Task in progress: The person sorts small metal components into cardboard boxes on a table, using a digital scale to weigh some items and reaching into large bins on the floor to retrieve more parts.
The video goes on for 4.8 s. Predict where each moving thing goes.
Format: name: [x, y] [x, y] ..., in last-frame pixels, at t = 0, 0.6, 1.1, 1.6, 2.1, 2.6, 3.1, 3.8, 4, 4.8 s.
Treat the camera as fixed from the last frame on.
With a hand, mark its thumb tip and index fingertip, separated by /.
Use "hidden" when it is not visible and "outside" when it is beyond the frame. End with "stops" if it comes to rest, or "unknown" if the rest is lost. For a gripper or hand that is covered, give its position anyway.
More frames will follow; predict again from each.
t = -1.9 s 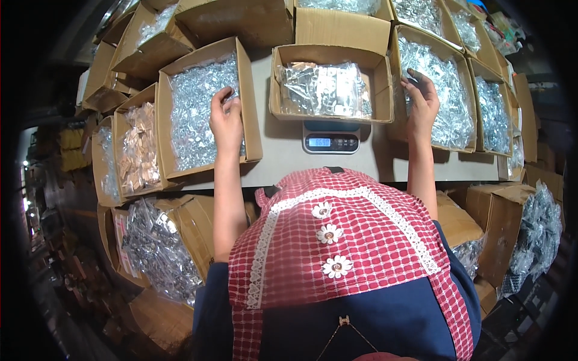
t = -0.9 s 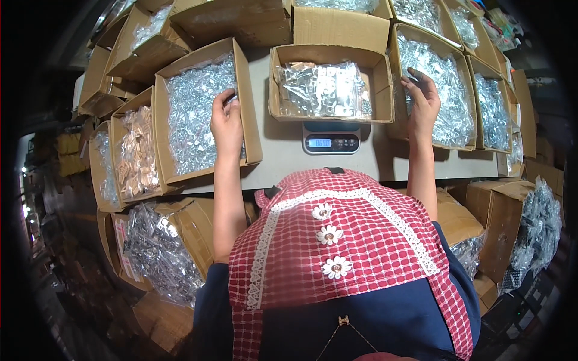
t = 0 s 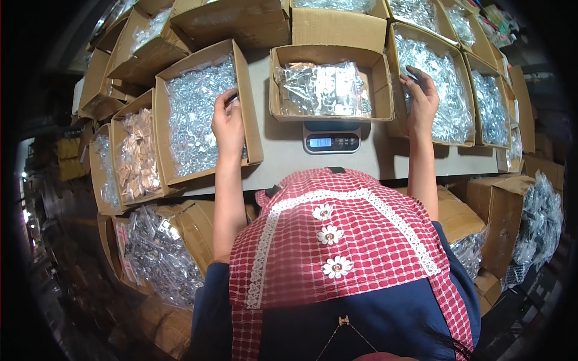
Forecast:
left hand: [237, 102]/[235, 91] [237, 101]/[237, 90] [237, 101]/[238, 90] [237, 100]/[239, 91] [238, 100]/[239, 90] [239, 99]/[239, 89] [242, 96]/[238, 88] [241, 93]/[239, 87] [238, 91]/[238, 86] [277, 84]/[261, 71]
right hand: [411, 81]/[411, 70] [412, 80]/[412, 70] [411, 80]/[412, 70] [412, 80]/[412, 70] [413, 79]/[413, 70] [412, 79]/[413, 69] [411, 77]/[411, 68] [409, 77]/[408, 68] [408, 78]/[407, 68] [397, 70]/[403, 61]

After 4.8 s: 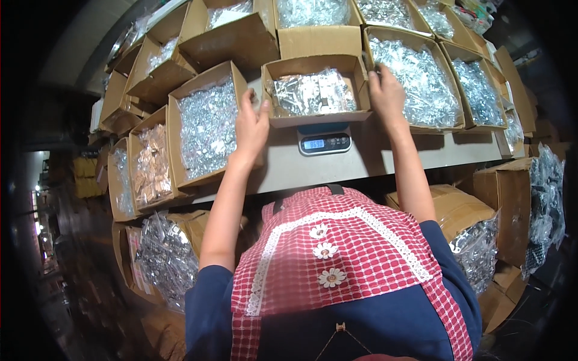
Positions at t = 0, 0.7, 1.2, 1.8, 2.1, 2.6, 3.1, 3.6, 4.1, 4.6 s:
shallow cardboard tray with white sides: [316, 90] [341, 95] [513, 69] [514, 91] [510, 77] [537, 90] [375, 96] [285, 130] [306, 108] [306, 108]
pile of bagged hinges, screws and dowels: [312, 93] [319, 101] [512, 67] [500, 86] [495, 81] stops
left hand: [265, 102]/[252, 92] [250, 113]/[241, 83] [211, 131]/[186, 130] [218, 153]/[206, 145] [215, 158]/[204, 151] [216, 144]/[207, 137] [285, 102]/[297, 95] [238, 134]/[241, 134] [263, 63]/[252, 52] [531, 159]/[508, 206]
right hand: [374, 74]/[379, 65] [399, 106]/[379, 83] [539, 104]/[541, 108] [516, 89]/[535, 90] [508, 81]/[519, 63] unknown

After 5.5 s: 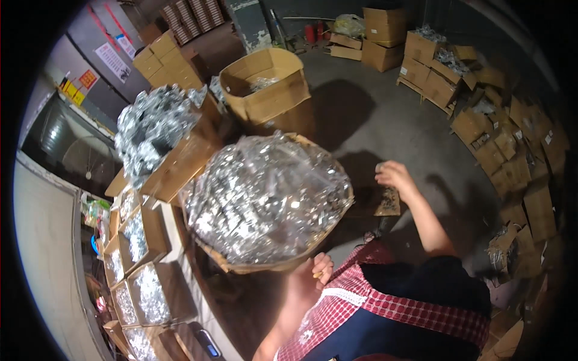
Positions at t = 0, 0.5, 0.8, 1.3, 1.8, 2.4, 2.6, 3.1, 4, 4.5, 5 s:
left hand: [310, 259]/[322, 257] [388, 200]/[396, 198] [397, 154]/[404, 153] [405, 156]/[409, 160] [378, 47]/[382, 52] [420, 142]/[415, 147] [439, 174]/[433, 179] [439, 210]/[434, 215] [356, 317]/[359, 316] outside outside
right hand: [381, 167]/[378, 169] [431, 209]/[431, 209] [449, 247]/[449, 249] [473, 202]/[471, 201] [470, 184]/[473, 186] [468, 172]/[469, 172] [472, 175]/[472, 175] [454, 171]/[452, 169] [339, 273]/[320, 273] [212, 297]/[204, 295] [198, 278]/[194, 270]

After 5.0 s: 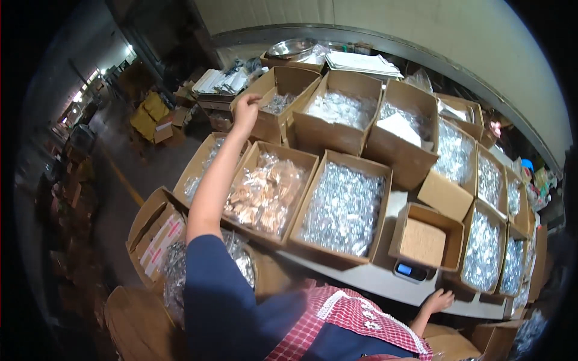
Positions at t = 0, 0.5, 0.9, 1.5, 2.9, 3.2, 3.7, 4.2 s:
small clear bags of metal fittings: hidden hidden [276, 86] [327, 106] [437, 198] [407, 252] stops
left hand: [255, 107]/[260, 97] [280, 111]/[278, 110] [275, 77]/[276, 79] [332, 104]/[329, 100] [451, 199]/[453, 200] [460, 203]/[460, 201] [449, 159]/[451, 155] [482, 152]/[477, 151]
right hand: [443, 291]/[449, 292] [442, 306]/[451, 311] [442, 303]/[454, 311] [440, 305]/[451, 308] [436, 297]/[445, 298] [453, 304]/[455, 301] [476, 302]/[480, 302] [472, 304]/[477, 305]

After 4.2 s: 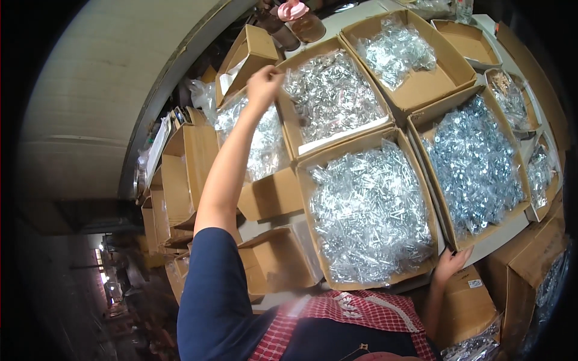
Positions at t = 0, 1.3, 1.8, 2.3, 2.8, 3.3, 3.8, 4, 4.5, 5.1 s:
bunch of clear bags of silver fasteners: [278, 88] [376, 68] [318, 159] [280, 259] stops
clear bag of bluish metal parts: hidden hidden hidden [479, 147] [418, 218] [343, 266] [281, 274] stops
clear bag of silver screws: hidden hidden hidden hidden hidden [315, 231] [270, 257] stops
left hand: [281, 75]/[280, 78] [391, 57]/[390, 56] [288, 139]/[292, 141] [276, 263]/[282, 252] [229, 265]/[227, 253] [209, 281]/[207, 275] [235, 253]/[228, 242] [241, 250]/[236, 247] [201, 264]/[202, 260] [203, 260]/[194, 257]
right hand: [454, 243]/[466, 237] [452, 244]/[460, 243] [466, 240]/[467, 235] [471, 133]/[479, 130] [373, 209]/[379, 184] [310, 239]/[319, 238] [286, 237]/[286, 228] [353, 229]/[354, 219] [378, 223]/[378, 213] [386, 225]/[390, 211]

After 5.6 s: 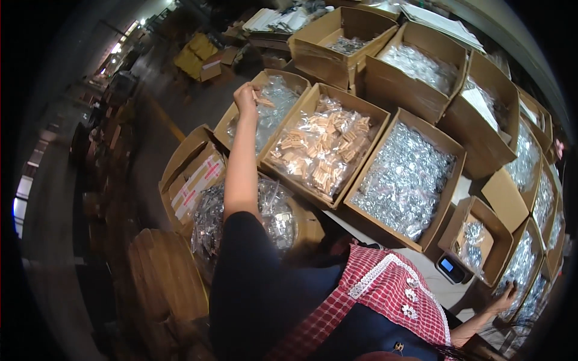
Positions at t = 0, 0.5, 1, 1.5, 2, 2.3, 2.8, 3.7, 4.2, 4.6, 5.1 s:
clear bag of wooden dowels: [262, 98] [269, 101] [264, 96] [446, 175] [468, 213] [467, 214] [467, 214] hidden hidden hidden hidden
clear bag of small pale parts: hidden [274, 89] [280, 64] [462, 174] [471, 214] [471, 207] [471, 207] hidden hidden hidden hidden
left hand: [254, 85]/[257, 86] [279, 96]/[277, 95] [273, 69]/[273, 74] [487, 166]/[471, 179] [476, 229]/[473, 221] [387, 238]/[383, 237] [253, 294]/[251, 289] [190, 270]/[187, 266] [228, 255]/[221, 245] [203, 249]/[208, 250] [213, 250]/[213, 249]
right hand: [513, 284]/[515, 281] [512, 289]/[513, 288] [512, 286]/[512, 284] [509, 279]/[511, 276] [508, 270]/[511, 266] [509, 266]/[513, 261] [499, 279]/[506, 271] [232, 249]/[227, 238] [236, 245]/[231, 230] [233, 246]/[226, 231] [232, 245]/[226, 232]

